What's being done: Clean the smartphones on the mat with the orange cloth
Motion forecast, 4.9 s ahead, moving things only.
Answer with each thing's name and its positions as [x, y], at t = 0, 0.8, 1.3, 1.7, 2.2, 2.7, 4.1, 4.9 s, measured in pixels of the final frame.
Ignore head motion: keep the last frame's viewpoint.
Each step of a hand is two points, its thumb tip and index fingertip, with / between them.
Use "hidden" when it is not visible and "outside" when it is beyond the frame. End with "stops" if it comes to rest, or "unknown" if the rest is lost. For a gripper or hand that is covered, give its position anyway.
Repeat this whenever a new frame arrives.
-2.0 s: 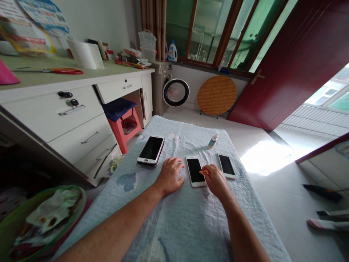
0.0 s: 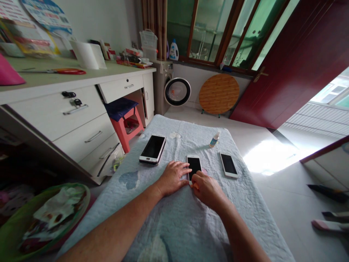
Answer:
small orange cloth: [195, 186] [204, 176] [204, 176] [201, 176] [197, 166] [207, 156] [207, 161] [206, 165]
left hand: [191, 183]/[194, 172] [190, 192]/[187, 179] [191, 179]/[187, 173] [190, 173]/[189, 177] [189, 173]/[187, 177] [189, 175]/[188, 179] [188, 175]/[187, 178] [185, 170]/[184, 175]
right hand: [195, 186]/[193, 186] [201, 176]/[202, 178] [199, 174]/[199, 177] [197, 175]/[198, 178] [199, 168]/[193, 166] [206, 160]/[199, 157] [207, 161]/[202, 161] [207, 164]/[204, 168]

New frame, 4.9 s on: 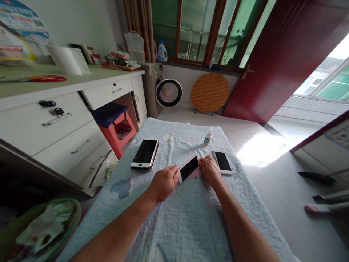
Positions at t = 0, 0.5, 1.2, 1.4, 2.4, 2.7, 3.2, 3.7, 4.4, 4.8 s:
small orange cloth: [201, 164] [202, 160] [202, 165] [202, 165] [201, 166] [198, 172] [203, 175] [203, 176] [202, 174] [195, 178]
left hand: [179, 172]/[179, 178] [180, 172]/[181, 178] [176, 169]/[177, 175] [178, 173]/[177, 178] [182, 178]/[180, 177] [181, 179]/[181, 178] [181, 182]/[183, 181] [183, 181]/[184, 181] [182, 175]/[183, 181] [182, 176]/[183, 182]
right hand: [202, 164]/[199, 168] [203, 160]/[198, 160] [203, 164]/[199, 165] [202, 165]/[199, 166] [201, 166]/[199, 168] [196, 175]/[193, 176] [195, 166]/[199, 175] [195, 165]/[198, 175] [195, 174]/[197, 179] [192, 179]/[191, 180]

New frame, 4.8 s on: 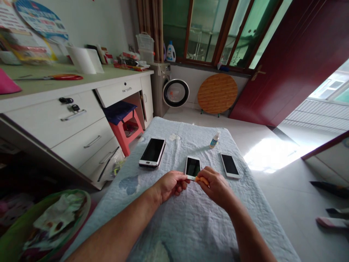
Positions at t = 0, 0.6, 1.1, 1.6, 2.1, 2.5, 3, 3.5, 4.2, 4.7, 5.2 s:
pink smartphone with white front: [193, 168] [193, 168] [192, 167] [191, 165] [192, 166] [196, 165] [201, 165] [194, 163] [192, 168] stops
small orange cloth: [202, 180] [200, 185] [193, 185] [207, 178] [208, 184] [211, 181] [214, 172] [197, 181] [205, 175] [200, 177] [197, 180]
left hand: [189, 176]/[189, 182] [189, 177]/[188, 184] [190, 179]/[188, 185] [188, 177]/[187, 182] [191, 176]/[188, 184] [193, 178]/[191, 180] [193, 180]/[193, 176] [191, 172]/[190, 169] [189, 176]/[188, 168] [188, 185]/[189, 169] [189, 184]/[188, 175]
right hand: [198, 180]/[198, 182] [199, 184]/[196, 185] [193, 182]/[192, 185] [204, 179]/[205, 180] [199, 172]/[199, 169] [204, 169]/[204, 164] [211, 169]/[211, 161] [196, 176]/[194, 175] [203, 172]/[201, 169] [199, 177]/[198, 176] [197, 181]/[197, 179]

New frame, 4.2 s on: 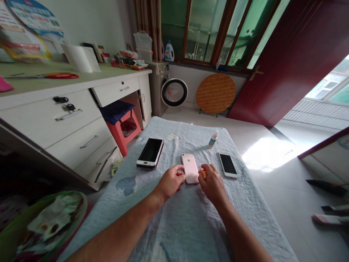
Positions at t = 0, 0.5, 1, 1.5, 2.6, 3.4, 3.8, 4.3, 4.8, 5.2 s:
small orange cloth: [203, 175] [199, 177] [195, 180] [193, 172] [193, 177] [198, 186] [189, 186] [193, 184] [186, 184] [197, 185]
left hand: [188, 176]/[187, 168] [186, 184]/[188, 169] [187, 184]/[186, 175] [190, 187]/[185, 180] [188, 186]/[189, 174] [184, 188]/[190, 176] [184, 182]/[191, 176] stops
right hand: [202, 172]/[200, 169] [198, 177]/[197, 176] [195, 181]/[196, 178] [193, 171]/[193, 174] [194, 178]/[190, 181] [202, 187]/[194, 190] [187, 187]/[185, 187] [194, 185]/[193, 186] [187, 183]/[186, 184] [198, 186]/[196, 185]

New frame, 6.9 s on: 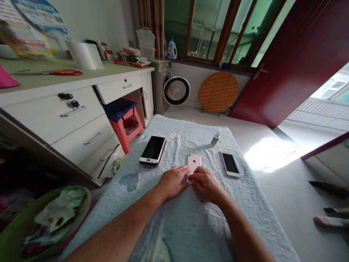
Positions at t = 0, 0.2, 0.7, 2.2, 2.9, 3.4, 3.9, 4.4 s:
small orange cloth: [191, 180] [197, 179] [197, 176] [203, 175] [201, 182] [197, 182] [202, 186] [193, 183]
right hand: [194, 181]/[190, 185] [197, 179]/[194, 183] [198, 177]/[194, 180] [203, 174]/[203, 179] [202, 181]/[202, 187] [199, 180]/[200, 186] [201, 184]/[201, 184] [194, 182]/[193, 182]

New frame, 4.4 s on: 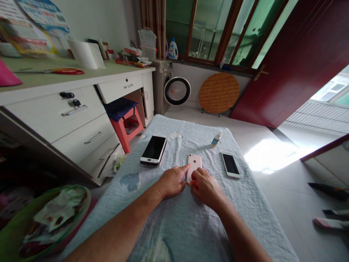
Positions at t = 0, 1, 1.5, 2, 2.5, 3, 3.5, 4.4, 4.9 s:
small orange cloth: [193, 183] [196, 170] [193, 168] [203, 164] [204, 170] [202, 157] [192, 155] [199, 154] [188, 153]
left hand: [185, 182]/[192, 165] [193, 188]/[196, 188] [198, 194]/[200, 192] stops
right hand: [195, 183]/[194, 183] [198, 169]/[198, 174] [195, 170]/[191, 169] [204, 166]/[201, 170] [206, 171]/[201, 174] [204, 158]/[201, 161] [195, 154]/[193, 156] [200, 154]/[198, 157] [191, 153]/[187, 155]

